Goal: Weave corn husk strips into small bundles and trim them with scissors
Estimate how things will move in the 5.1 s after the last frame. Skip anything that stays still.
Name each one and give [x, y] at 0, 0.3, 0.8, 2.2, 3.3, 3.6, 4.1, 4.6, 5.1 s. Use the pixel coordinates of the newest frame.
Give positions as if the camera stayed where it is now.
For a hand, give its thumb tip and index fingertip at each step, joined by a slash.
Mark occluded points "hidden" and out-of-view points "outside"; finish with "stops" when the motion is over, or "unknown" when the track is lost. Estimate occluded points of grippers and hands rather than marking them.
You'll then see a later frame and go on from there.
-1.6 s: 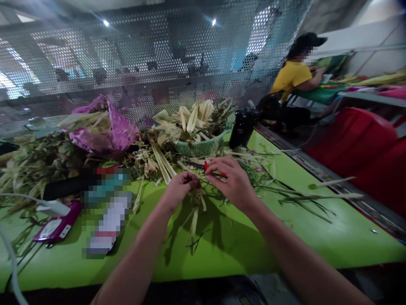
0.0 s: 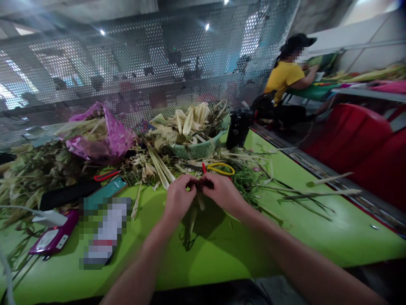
small tied corn husk bundle: [196, 203] [200, 202] [197, 202] [188, 196] [194, 202] [194, 205] [193, 203] [193, 203] [192, 206]
right hand: [204, 187]/[201, 187] [204, 183]/[199, 180] [204, 185]/[198, 183] [200, 181]/[203, 184] [199, 182]/[204, 186] [201, 181]/[205, 184] [209, 180]/[206, 179] [202, 184]/[201, 185] [202, 182]/[202, 183]

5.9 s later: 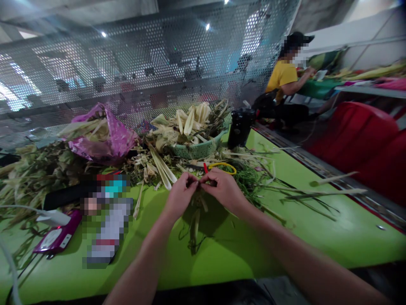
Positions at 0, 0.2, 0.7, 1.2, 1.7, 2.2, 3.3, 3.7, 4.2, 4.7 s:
small tied corn husk bundle: [198, 205] [199, 205] [198, 203] [198, 203] [198, 203] [198, 203] [210, 204] stops

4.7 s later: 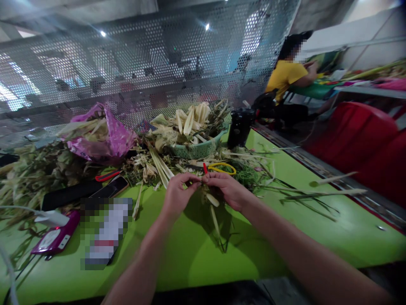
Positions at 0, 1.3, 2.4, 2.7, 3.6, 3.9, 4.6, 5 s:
small tied corn husk bundle: [210, 203] [206, 203] [204, 203] [205, 203] [203, 203] [203, 201] [200, 198] [192, 190]
left hand: [199, 183]/[201, 181] [197, 180]/[197, 182] [198, 181]/[199, 182] [198, 181]/[198, 182] [197, 180]/[195, 180] [194, 179]/[193, 182] [190, 181]/[192, 183] [185, 177]/[184, 177]

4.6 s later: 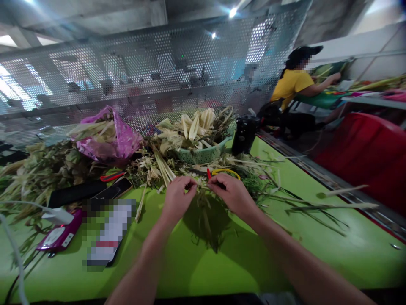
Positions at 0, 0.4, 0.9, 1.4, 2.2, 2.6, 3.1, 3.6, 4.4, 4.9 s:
small tied corn husk bundle: [203, 203] [195, 196] [196, 193] [195, 196] [197, 184] [201, 184] [202, 185] [184, 178] [177, 177] [177, 178]
scissors with red and yellow handles: [213, 172] [213, 172] [213, 172] [213, 172] [213, 172] [213, 172] [213, 172] [214, 176] [228, 176] [234, 174]
left hand: [193, 186]/[196, 188] [189, 181]/[188, 182] [189, 180]/[187, 181] [190, 181]/[190, 183] [203, 187]/[200, 182] [202, 188]/[202, 181] [202, 188]/[205, 181] [188, 176]/[187, 174] [181, 177]/[181, 171] [179, 176]/[179, 172]
right hand: [210, 184]/[210, 187] [211, 185]/[210, 188] [217, 183]/[223, 187] [210, 180]/[211, 177] [206, 183]/[208, 182] [207, 184]/[206, 182] [210, 184]/[211, 184] [227, 170]/[223, 171] [226, 185]/[221, 170] [231, 179]/[230, 164]

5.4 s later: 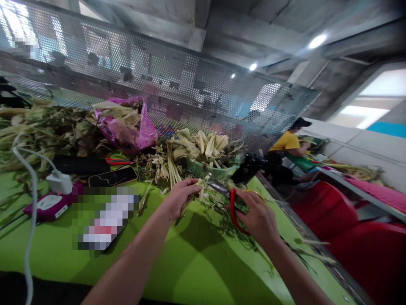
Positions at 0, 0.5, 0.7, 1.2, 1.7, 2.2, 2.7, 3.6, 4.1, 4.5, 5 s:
scissors with red and yellow handles: [233, 200] [231, 200] [232, 200] [234, 201] [236, 201] [235, 201] [231, 202] [235, 203] [233, 203] [233, 205] [226, 204]
right hand: [232, 204]/[233, 190] [230, 205]/[230, 193] [230, 206]/[230, 193] [235, 207]/[234, 195] [238, 210]/[237, 196] [237, 208]/[237, 195] [234, 209]/[231, 197] [236, 208]/[236, 195] [234, 210]/[234, 196] [232, 210]/[231, 198] [232, 206]/[227, 197]

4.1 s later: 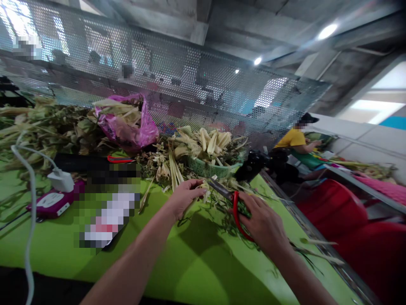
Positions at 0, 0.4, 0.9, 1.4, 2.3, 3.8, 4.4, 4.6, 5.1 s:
small tied corn husk bundle: [202, 188] [201, 188] [201, 187] [204, 186] [212, 191] [206, 185] [183, 176] [175, 172] [170, 169]
scissors with red and yellow handles: [236, 202] [235, 203] [229, 203] [254, 200] stops
left hand: [209, 190]/[207, 185] [209, 190]/[207, 185] [206, 186]/[202, 180] [210, 188]/[203, 181] [214, 195]/[212, 188] [209, 193]/[210, 174] [192, 170]/[189, 172] [182, 164]/[179, 167] [180, 163]/[175, 166]
right hand: [236, 208]/[237, 195] [235, 209]/[234, 196] [235, 205]/[229, 196] [209, 190]/[210, 190] [216, 193]/[215, 194] [217, 195]/[216, 196] [228, 186]/[226, 184] [224, 189]/[222, 186] [208, 212]/[204, 208]

